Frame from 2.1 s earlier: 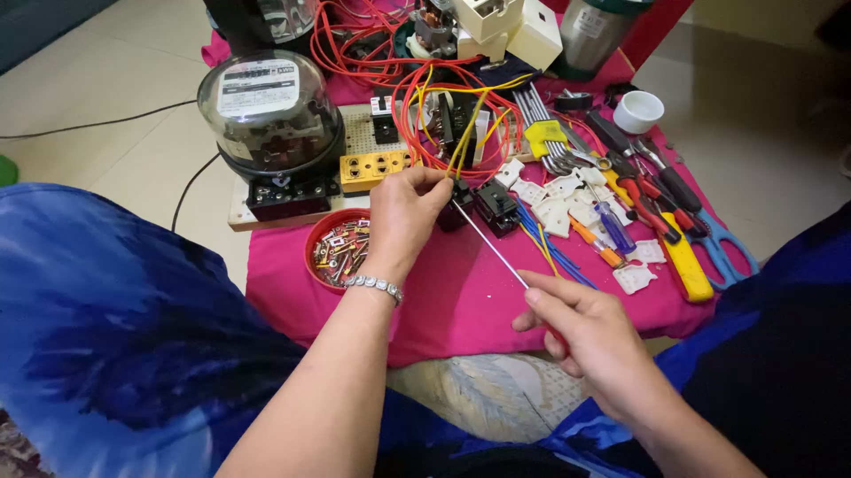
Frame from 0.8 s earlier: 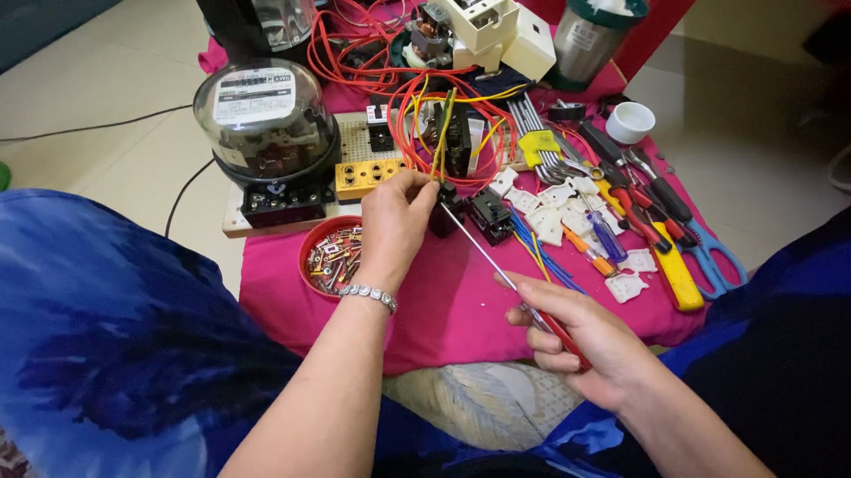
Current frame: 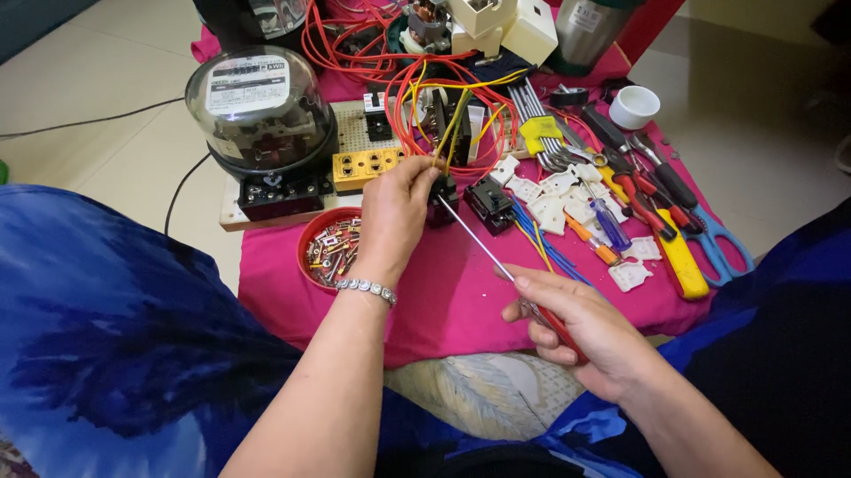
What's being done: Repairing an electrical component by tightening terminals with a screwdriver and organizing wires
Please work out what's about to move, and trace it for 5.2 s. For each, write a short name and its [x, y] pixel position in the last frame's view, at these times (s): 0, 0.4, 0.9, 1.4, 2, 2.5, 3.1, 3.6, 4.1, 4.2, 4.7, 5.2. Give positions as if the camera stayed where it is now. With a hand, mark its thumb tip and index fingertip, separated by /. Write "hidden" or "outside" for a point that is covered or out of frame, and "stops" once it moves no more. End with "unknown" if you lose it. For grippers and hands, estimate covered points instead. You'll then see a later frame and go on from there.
red-handled screwdriver: [516, 283] [516, 285] [514, 286] [513, 285] [553, 216] [546, 215] [546, 214] [549, 217] [549, 213] [549, 213] [545, 215] [539, 214]
black circuit breaker with yellow wires: [441, 202] [445, 200] [444, 198] [444, 197] [483, 188] [502, 206] [496, 207] [503, 210] [498, 209] [498, 210] [497, 209] [492, 207]
left hand: [433, 173]/[439, 166] [436, 175]/[438, 168] [435, 175]/[440, 167] [435, 173]/[433, 165] [444, 150]/[451, 152] [464, 178]/[470, 177] [463, 181]/[468, 184] [472, 183]/[476, 183] [461, 177]/[464, 182] [461, 178]/[464, 185] [456, 175]/[461, 176] [448, 171]/[453, 171]
right hand: [525, 282]/[500, 270] [528, 284]/[499, 272] [528, 280]/[495, 272] [524, 282]/[495, 270] [524, 204]/[523, 204] [519, 204]/[515, 208] [511, 211]/[513, 208] [524, 202]/[521, 216] [512, 214]/[516, 210] [514, 214]/[517, 211] [512, 207]/[513, 214] [504, 209]/[507, 209]

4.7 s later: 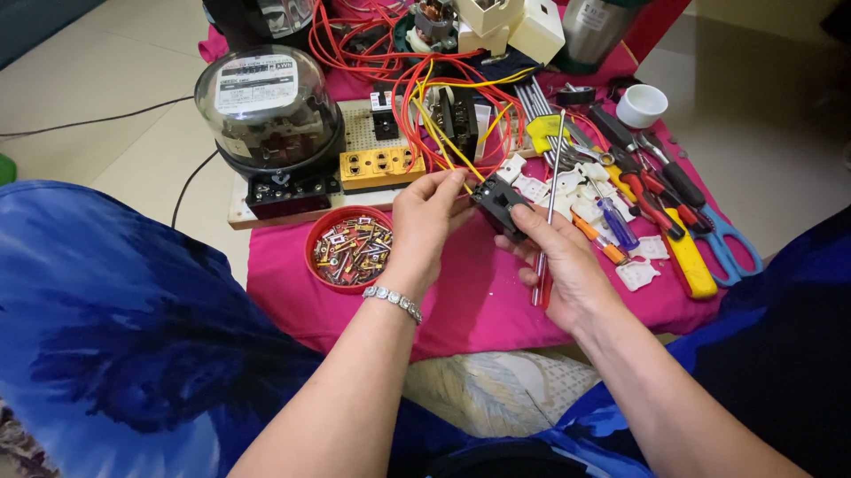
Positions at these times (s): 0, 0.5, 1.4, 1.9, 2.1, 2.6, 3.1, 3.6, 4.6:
red-handled screwdriver: [551, 212] [544, 212] [536, 212] [540, 214] [542, 214] [521, 211] [529, 241] [527, 247] [534, 260]
black circuit breaker with yellow wires: [501, 206] [496, 204] [490, 205] [497, 200] [502, 202] [438, 185] [426, 161] [425, 172] [436, 176]
left hand: [460, 172]/[465, 172] [452, 167]/[457, 168] [468, 166]/[463, 165] [468, 156]/[470, 166] [491, 171]/[483, 175] [404, 148]/[429, 156] [475, 176]/[434, 153] [457, 195]/[427, 161] [457, 204]/[438, 163]
right hand: [517, 205]/[518, 211] [509, 206]/[511, 207] [504, 212]/[502, 206] [513, 207]/[510, 207] [514, 204]/[513, 205] [516, 250]/[511, 201] [530, 261]/[524, 235] [540, 267]/[525, 238] [555, 260]/[524, 246]

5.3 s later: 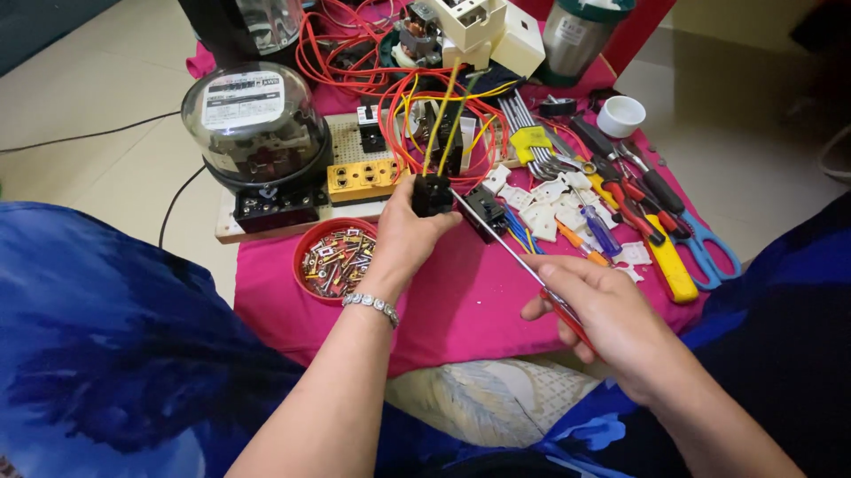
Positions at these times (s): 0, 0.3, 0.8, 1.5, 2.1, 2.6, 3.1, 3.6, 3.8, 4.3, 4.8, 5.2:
red-handled screwdriver: [532, 272] [521, 274] [519, 279] [523, 271] [516, 220] [508, 226] [506, 228] [512, 217] [513, 217] [513, 213] [499, 223] [530, 232]
black circuit breaker with yellow wires: [431, 195] [430, 196] [438, 200] [430, 190] [473, 205] [472, 223] [471, 228] [474, 217] [453, 186] [453, 182] [467, 226] [511, 205]
left hand: [452, 221]/[435, 188] [456, 218]/[436, 193] [461, 224]/[442, 191] [454, 211]/[434, 179] [504, 200]/[464, 177] [444, 180]/[438, 183] [440, 180]/[438, 185] [462, 187]/[451, 196] [425, 167]/[427, 181] [424, 167]/[427, 189] [480, 197]/[462, 204] [488, 212]/[486, 218]
right hand: [549, 270]/[522, 263] [531, 290]/[514, 266] [526, 295]/[513, 270] [535, 279]/[512, 270] [489, 230]/[494, 220] [483, 245]/[483, 222] [484, 249]/[482, 223] [489, 240]/[489, 208] [494, 229]/[491, 210] [494, 227]/[491, 208] [478, 237]/[477, 224] [512, 210]/[516, 221]

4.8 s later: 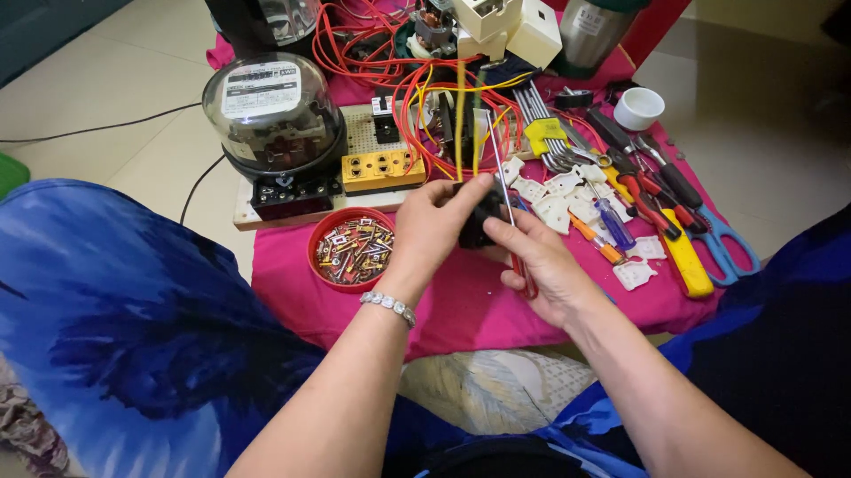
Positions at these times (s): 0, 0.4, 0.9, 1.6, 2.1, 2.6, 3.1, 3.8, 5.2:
red-handled screwdriver: [509, 210] [540, 218] [539, 219] [534, 258] [522, 266] [522, 268] [519, 274] [516, 270] [509, 273]
black circuit breaker with yellow wires: [477, 212] [522, 192] [511, 193] [450, 173] [451, 176] [454, 179] [453, 175] [457, 171] [445, 169]
left hand: [491, 182]/[473, 191] [498, 198]/[497, 205] [484, 197]/[485, 200] [421, 174]/[426, 165] [415, 166]/[427, 168] [424, 169]/[429, 164] [428, 179]/[438, 158] [439, 178]/[438, 157] [430, 176]/[428, 155]
right hand: [488, 223]/[487, 210] [522, 196]/[527, 208] [522, 195]/[529, 213] [533, 279]/[528, 257] [533, 281]/[526, 259] [530, 282]/[523, 263] [541, 275]/[512, 272] [536, 275]/[505, 272] [533, 275]/[500, 275]

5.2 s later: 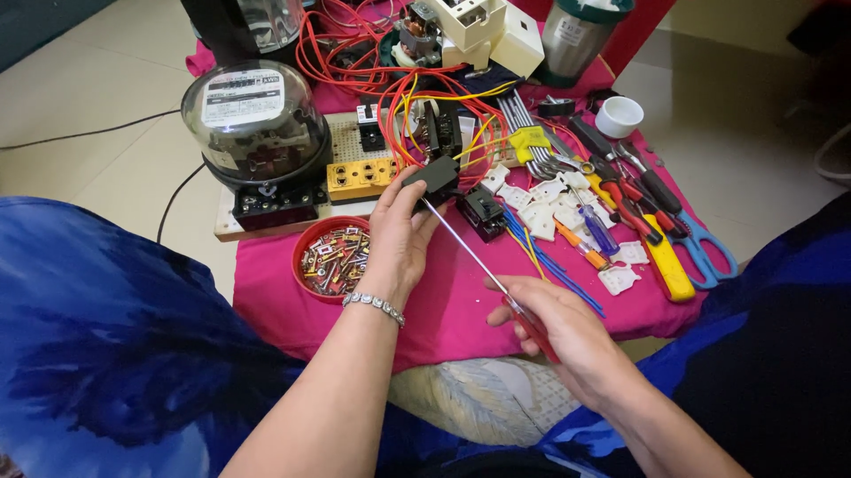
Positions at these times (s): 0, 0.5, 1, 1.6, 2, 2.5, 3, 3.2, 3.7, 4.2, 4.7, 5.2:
black circuit breaker with yellow wires: [432, 181] [427, 177] [426, 176] [430, 177] [419, 162] [425, 175] [430, 178] [430, 177] [437, 174] [441, 181] [433, 174] [429, 176]
left hand: [418, 188]/[416, 167] [411, 184]/[405, 163] [411, 183]/[406, 163] [419, 176]/[408, 160] [390, 167]/[392, 152] [393, 172]/[413, 172] [405, 179]/[411, 168] [414, 182]/[416, 163] [421, 179]/[422, 159] [428, 187]/[427, 163] [423, 179]/[414, 163] [419, 176]/[409, 160]
right hand: [521, 285]/[489, 285] [509, 291]/[493, 272] [508, 299]/[501, 273] [509, 291]/[505, 265] [515, 290]/[498, 271] [510, 300]/[498, 275] [514, 299]/[500, 276] [515, 295]/[500, 278] [534, 283]/[497, 280] [528, 289]/[497, 285] [517, 290]/[503, 273] [516, 287]/[515, 264]

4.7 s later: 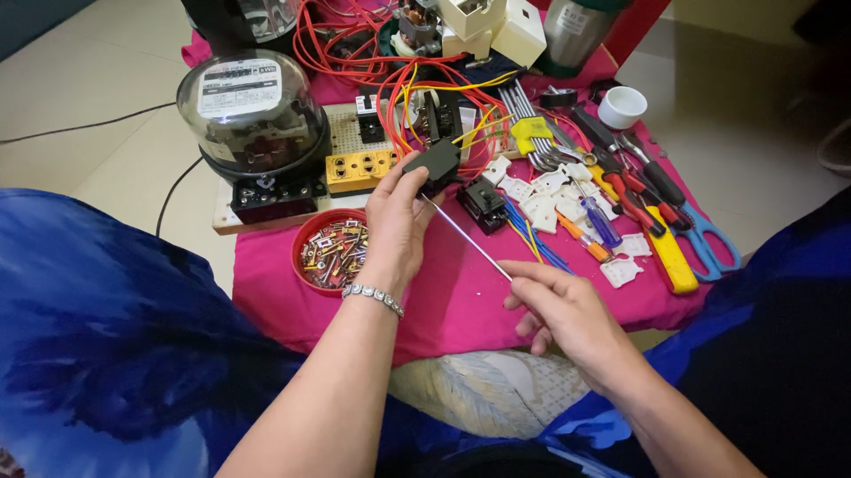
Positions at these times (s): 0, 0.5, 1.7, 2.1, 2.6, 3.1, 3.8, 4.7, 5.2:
red-handled screwdriver: [507, 275] [511, 269] [510, 268] [512, 267] [510, 269] [579, 219] [551, 201] stops
black circuit breaker with yellow wires: [432, 166] [427, 167] [423, 168] [421, 169] [422, 169] [417, 160] [454, 170] [455, 197] [453, 198]
short loose yellow wire: [535, 243] [535, 243] [535, 243] [535, 243] [535, 243] [535, 243] [535, 243] [562, 252] [545, 227]
left hand: [422, 170]/[413, 154] [418, 168]/[408, 152] [408, 174]/[409, 153] [413, 167]/[403, 154] [412, 165]/[403, 151] [390, 158]/[401, 159] [428, 170]/[441, 182] [459, 215]/[441, 190] [466, 217]/[437, 196]
right hand: [517, 283]/[503, 266] [516, 280]/[515, 257] [518, 281]/[513, 252] [513, 284]/[520, 249] [516, 283]/[515, 260] [581, 242]/[583, 225] [551, 221]/[559, 196] [553, 243]/[553, 253] [535, 244]/[542, 253]

